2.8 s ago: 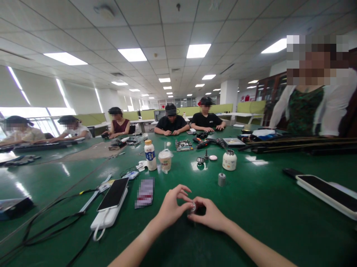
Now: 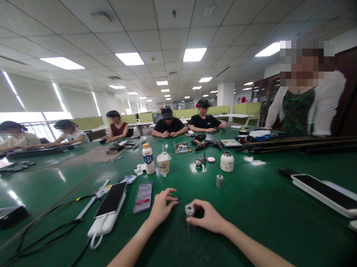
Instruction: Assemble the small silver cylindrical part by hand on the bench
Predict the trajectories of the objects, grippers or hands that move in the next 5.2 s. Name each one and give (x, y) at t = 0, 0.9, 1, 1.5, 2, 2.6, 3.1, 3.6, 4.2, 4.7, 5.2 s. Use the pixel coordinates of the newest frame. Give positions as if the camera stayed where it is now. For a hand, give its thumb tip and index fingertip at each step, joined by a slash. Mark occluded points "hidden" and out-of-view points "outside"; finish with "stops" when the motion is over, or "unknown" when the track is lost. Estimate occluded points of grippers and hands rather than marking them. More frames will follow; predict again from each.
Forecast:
left hand: (177, 201)/(177, 192) (192, 207)/(188, 199) (193, 206)/(187, 199) (194, 213)/(187, 195) (197, 225)/(190, 204) (197, 224)/(190, 206) (197, 224)/(192, 205) (197, 223)/(193, 206) stops
right hand: (188, 221)/(188, 212) (188, 220)/(190, 213) (188, 220)/(190, 213) (188, 221)/(190, 215) (191, 208)/(189, 203) (192, 197)/(194, 195) (200, 196)/(201, 195) (190, 206)/(190, 202) (190, 207)/(190, 202) (202, 197)/(202, 195) (192, 202)/(192, 198)

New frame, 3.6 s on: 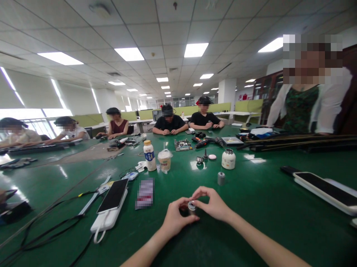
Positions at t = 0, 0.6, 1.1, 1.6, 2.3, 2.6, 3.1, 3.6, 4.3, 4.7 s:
right hand: (192, 202)/(192, 199) (192, 204)/(192, 199) (204, 194)/(204, 192) (194, 199)/(194, 195) (194, 194)/(194, 188) (194, 198)/(192, 193) (206, 194)/(205, 191) (192, 200)/(192, 196) (193, 200)/(192, 192) (200, 188)/(200, 183)

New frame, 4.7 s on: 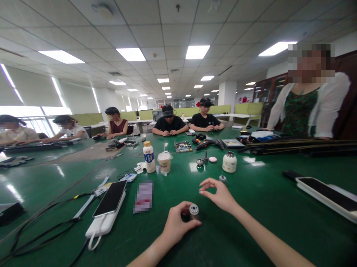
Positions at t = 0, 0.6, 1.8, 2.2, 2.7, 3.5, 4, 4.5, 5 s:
right hand: (201, 193)/(201, 187) (202, 196)/(202, 192) (197, 206)/(192, 199) (194, 200)/(193, 199) (206, 197)/(204, 196) (192, 207)/(192, 206) (195, 206)/(192, 204) (207, 191)/(207, 193) (202, 196)/(202, 195)

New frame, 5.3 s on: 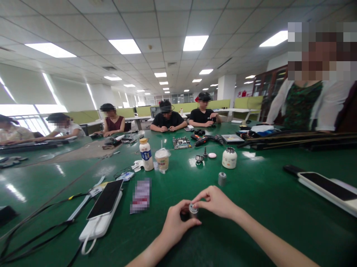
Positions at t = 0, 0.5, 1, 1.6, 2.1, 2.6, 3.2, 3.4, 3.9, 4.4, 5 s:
right hand: (193, 205)/(192, 204) (194, 193)/(198, 201) (198, 189)/(198, 189) (201, 195)/(201, 194) (192, 207)/(191, 205) (193, 207)/(191, 206) (203, 194)/(204, 195) (197, 197)/(197, 196) (192, 206)/(193, 206) (193, 207)/(192, 206) (205, 196)/(204, 192)

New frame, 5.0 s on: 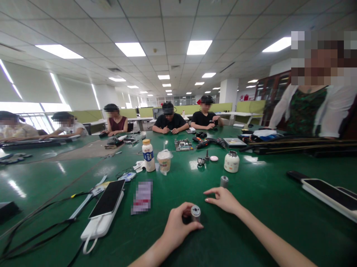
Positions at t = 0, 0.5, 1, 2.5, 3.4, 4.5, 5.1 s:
right hand: (206, 200)/(205, 195) (197, 204)/(195, 203) (195, 200)/(200, 210) (201, 198)/(200, 198) (195, 202)/(195, 204) (202, 197)/(201, 196) (195, 200)/(202, 210)

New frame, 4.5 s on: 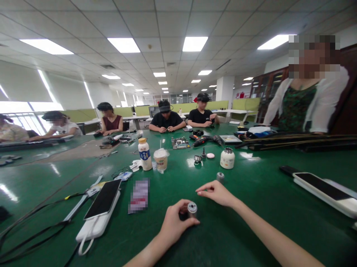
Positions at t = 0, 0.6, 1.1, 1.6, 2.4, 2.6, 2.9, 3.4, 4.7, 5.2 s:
right hand: (198, 194)/(197, 192) (191, 197)/(198, 206) (191, 197)/(191, 199) (204, 190)/(203, 191) (191, 204)/(189, 203) (190, 202)/(193, 206) (194, 187)/(207, 197) (196, 191)/(208, 200) (191, 204)/(189, 206) (202, 192)/(202, 193)

